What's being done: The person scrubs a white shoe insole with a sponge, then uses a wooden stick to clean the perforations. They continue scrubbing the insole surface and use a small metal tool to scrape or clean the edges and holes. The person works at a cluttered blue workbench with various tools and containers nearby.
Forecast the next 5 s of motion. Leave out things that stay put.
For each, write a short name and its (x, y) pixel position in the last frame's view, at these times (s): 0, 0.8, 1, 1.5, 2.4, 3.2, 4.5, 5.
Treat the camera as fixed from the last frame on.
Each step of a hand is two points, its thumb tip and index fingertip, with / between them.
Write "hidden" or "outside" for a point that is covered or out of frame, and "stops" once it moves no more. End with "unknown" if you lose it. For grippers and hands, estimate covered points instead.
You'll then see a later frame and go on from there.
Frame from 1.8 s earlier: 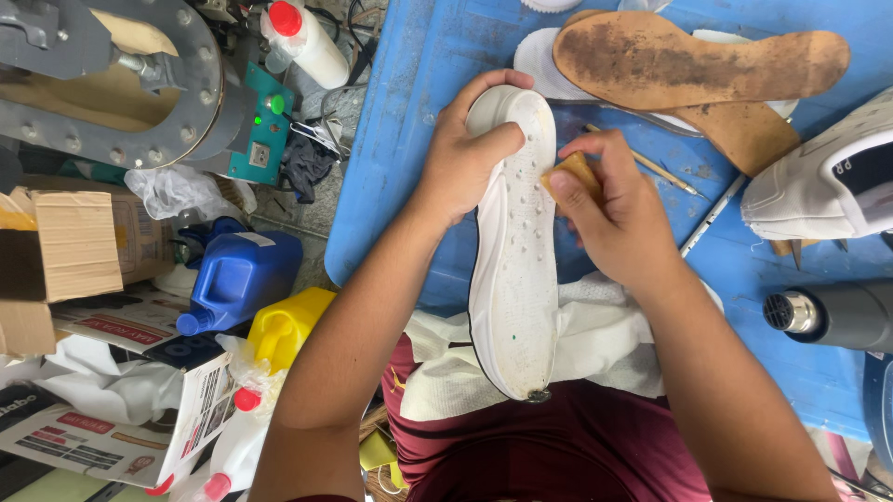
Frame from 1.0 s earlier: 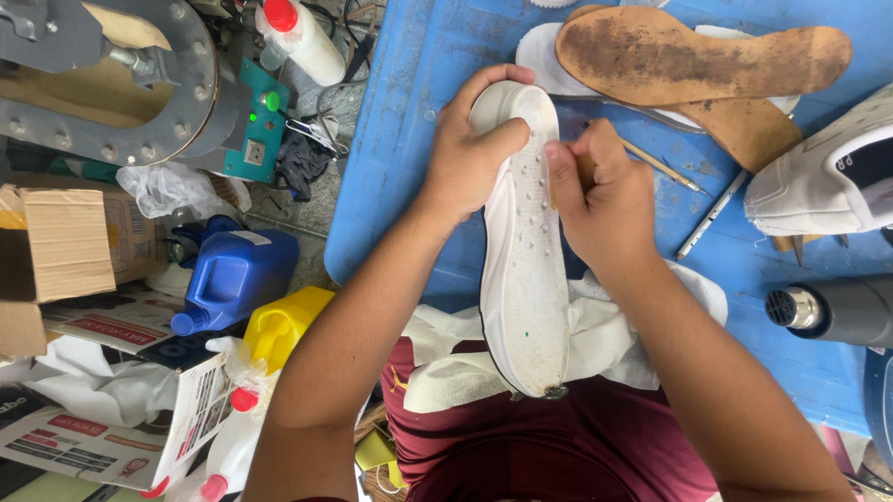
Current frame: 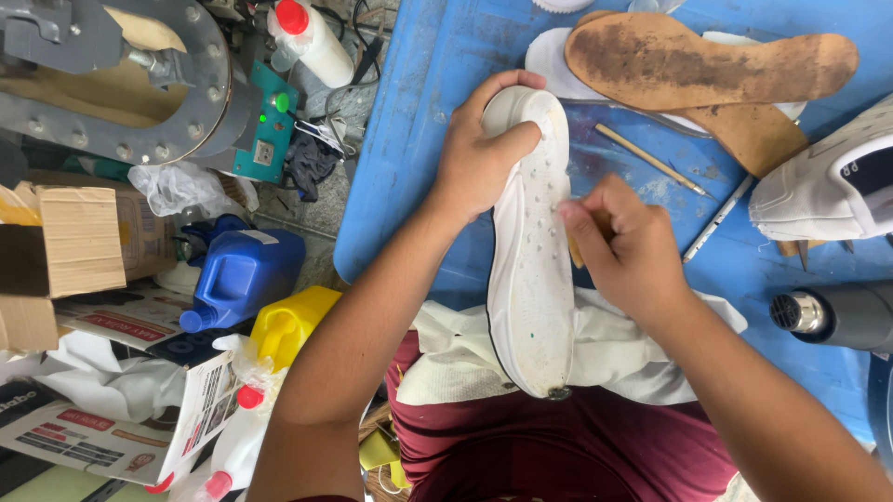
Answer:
small tan sponge block: (575, 244) (585, 180) (569, 214) (569, 197) (567, 265) (573, 255) (578, 208) (574, 226)
right hand: (569, 208)/(593, 223) (579, 155)/(600, 167) (565, 184)/(588, 199) (567, 155)/(589, 171) (562, 232)/(583, 244) (574, 223)/(590, 233) (571, 172)/(592, 179) (571, 191)/(593, 197)

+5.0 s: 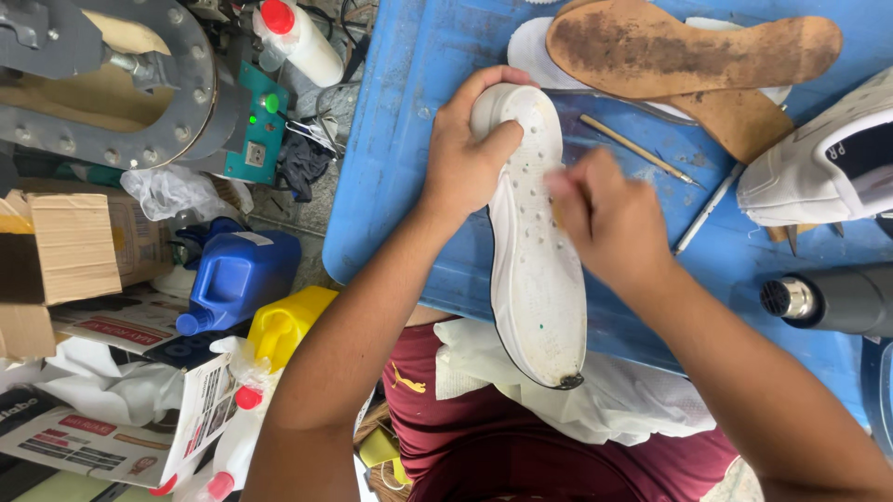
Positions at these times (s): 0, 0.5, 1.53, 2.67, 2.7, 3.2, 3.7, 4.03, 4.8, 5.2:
white perforated shoe sole: (532, 236) (530, 238) (487, 266) (487, 266) (487, 266) (487, 266) (487, 266) (487, 266) (487, 266) (553, 232)
small tan sponge block: (560, 213) (568, 258) (593, 439) (272, 336) (243, 301) (657, 240) outside outside outside outside
white cloth: (586, 399) (586, 399) (586, 399) (403, 419) (394, 396) (756, 44) (815, 145) (816, 133) (851, 187) (851, 187)
slim dark metal craft knife: hidden hidden hidden hidden hidden (736, 437) (789, 469) (798, 498) outside (674, 287)
left hand: (511, 126)/(524, 83) (509, 127)/(526, 88) (514, 437)/(520, 403) (305, 376)/(315, 327) (286, 350)/(288, 294) outside outside outside (598, 179)/(551, 133) (532, 210)/(460, 125)
right hand: (555, 178)/(578, 183) (558, 227)/(580, 230) (591, 442)/(597, 416) (646, 353)/(647, 348) (647, 360)/(648, 354) (711, 435)/(714, 432) (764, 456)/(780, 453) (788, 486)/(794, 478) outside (656, 324)/(681, 265)

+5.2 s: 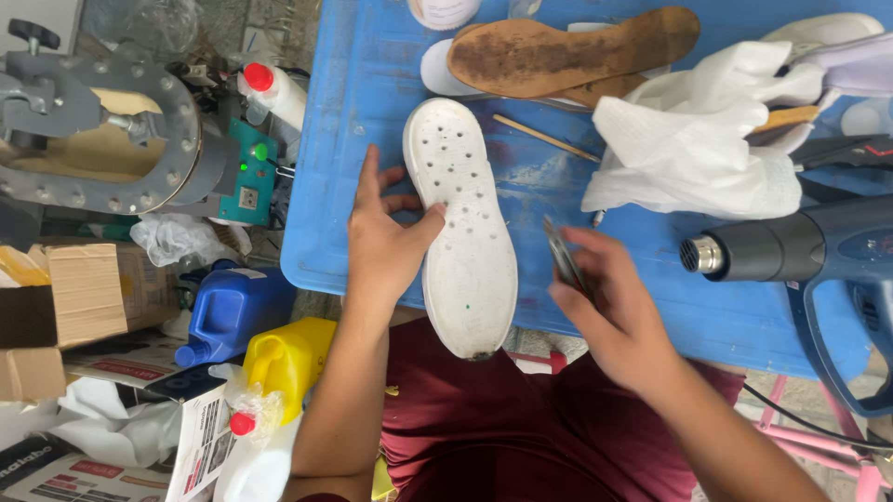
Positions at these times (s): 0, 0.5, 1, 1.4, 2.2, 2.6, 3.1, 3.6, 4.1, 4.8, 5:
white perforated shoe sole: (462, 227) (456, 202) (469, 180) (470, 175) (466, 187) (470, 192) (468, 187) (473, 188) (476, 189) (473, 189) (481, 202)
slim dark metal craft knife: (565, 261) (541, 210) (557, 184) (550, 207) (531, 218) (531, 218) (532, 219) (532, 219) (521, 215) (545, 203) (552, 199)
left hand: (440, 210)/(371, 147) (432, 160)/(475, 144) (458, 118)/(485, 93) (467, 121)/(490, 103) (451, 99)/(481, 106) (453, 98)/(484, 109) (450, 100)/(480, 105) (477, 117)/(482, 96) (475, 116)/(486, 104) (477, 120)/(488, 105) (490, 136)/(502, 117)
right hand: (556, 296)/(567, 241) (501, 241)/(510, 212) (553, 205)/(556, 163) (536, 219)/(535, 187) (526, 231)/(518, 200) (525, 228)/(508, 200) (525, 224)/(511, 198) (524, 232)/(510, 203) (525, 227)/(506, 199) (527, 220)/(510, 193) (535, 204)/(526, 179)

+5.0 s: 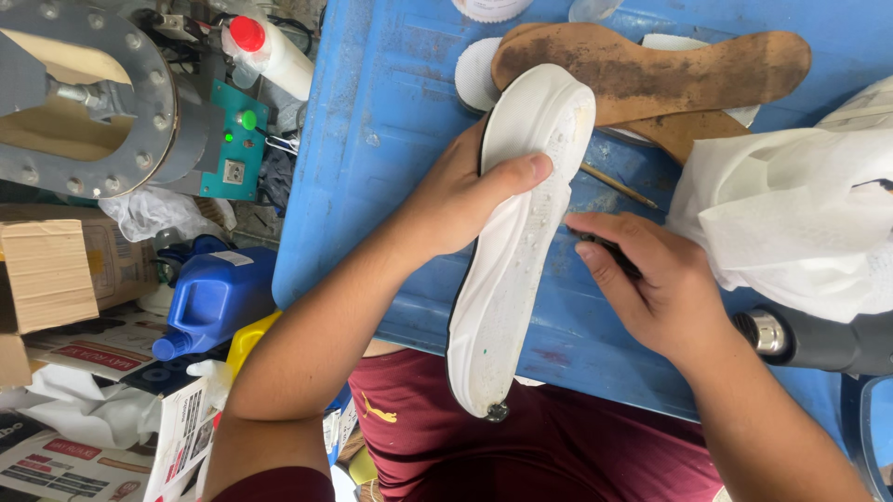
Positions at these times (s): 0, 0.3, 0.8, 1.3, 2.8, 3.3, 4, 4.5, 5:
white perforated shoe sole: (518, 241) (525, 254) (525, 264) (529, 268) (535, 283) (533, 288) (526, 291) (512, 272) (513, 283)
slim dark metal craft knife: (607, 248) (605, 246) (598, 240) (586, 227) (610, 253) (606, 261) (601, 269) (625, 257) (603, 274)
left hand: (541, 166)/(550, 130) (557, 179)/(544, 95) (566, 193)/(548, 102) (567, 197)/(554, 107) (592, 227)/(570, 149) (594, 230)/(569, 159) (586, 233)/(577, 156) (538, 210)/(558, 149) (467, 234)/(452, 166)
right hand: (583, 250)/(576, 219) (584, 245)/(582, 212) (578, 241)/(581, 205) (598, 235)/(579, 220) (575, 240)/(593, 242) (568, 250)/(594, 253) (571, 259)/(591, 256) (598, 249)/(609, 213) (571, 275)/(571, 236)

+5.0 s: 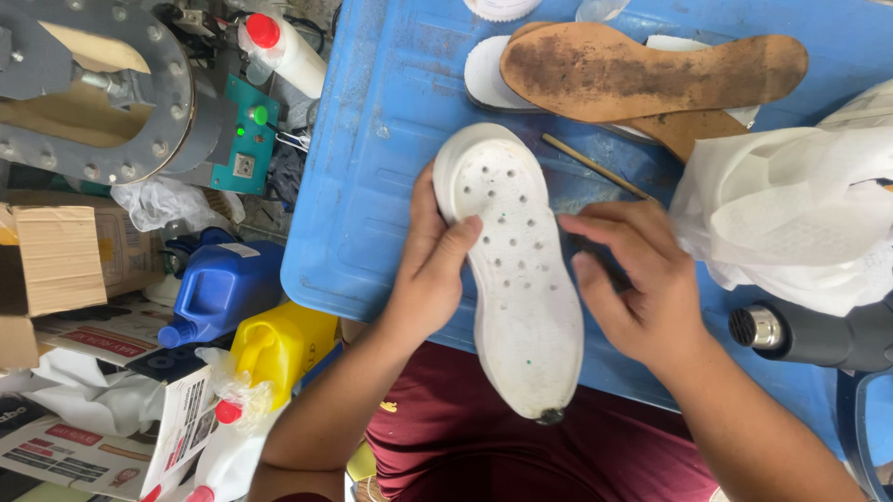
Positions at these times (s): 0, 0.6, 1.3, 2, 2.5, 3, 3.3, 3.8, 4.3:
white perforated shoe sole: (516, 269) (535, 288) (539, 289) (539, 289) (537, 287) (545, 296) (550, 298) (551, 305) (544, 298)
left hand: (473, 220)/(461, 155) (532, 235)/(533, 210) (542, 227)/(537, 216) (537, 233)/(534, 220) (516, 258)/(514, 237) (546, 231)/(538, 228) stops
right hand: (572, 262)/(574, 224) (551, 256)/(554, 228) (555, 256)/(557, 228) (558, 254)/(556, 226) (554, 255)/(555, 224) (557, 261)/(557, 223) (558, 264)/(556, 224) stops

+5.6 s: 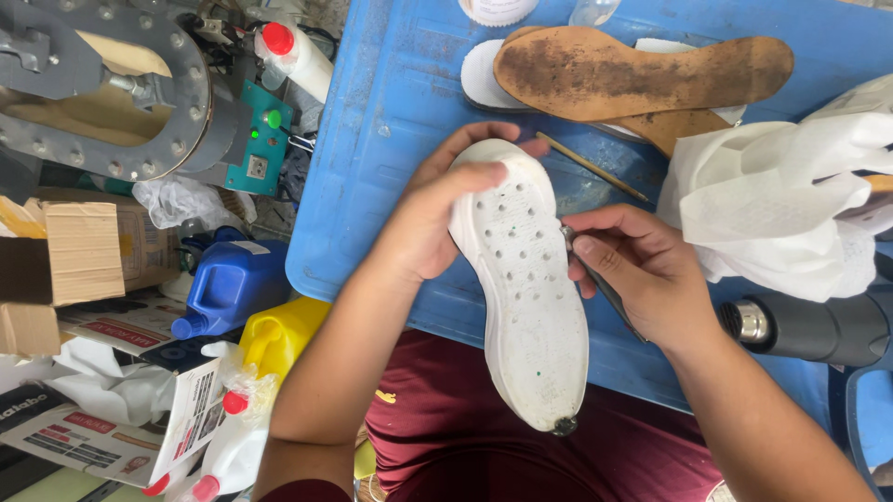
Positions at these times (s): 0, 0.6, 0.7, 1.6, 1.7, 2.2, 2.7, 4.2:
white perforated shoe sole: (526, 283) (484, 277) (484, 273) (478, 270) stops
slim dark metal craft knife: (603, 282) (593, 249) (593, 246) (565, 228) (562, 233) (557, 234) stops
left hand: (491, 170)/(516, 131) (519, 150)/(562, 134) (511, 151)/(553, 138) (509, 151)/(544, 145) (509, 152)/(544, 146) (516, 152)/(547, 150) stops
right hand: (584, 244)/(567, 227) (572, 257)/(562, 234) (560, 250)/(557, 233) (538, 232)/(537, 218) (537, 237)/(534, 220) (532, 238)/(530, 221) (516, 236)/(532, 230) (520, 240)/(533, 234)

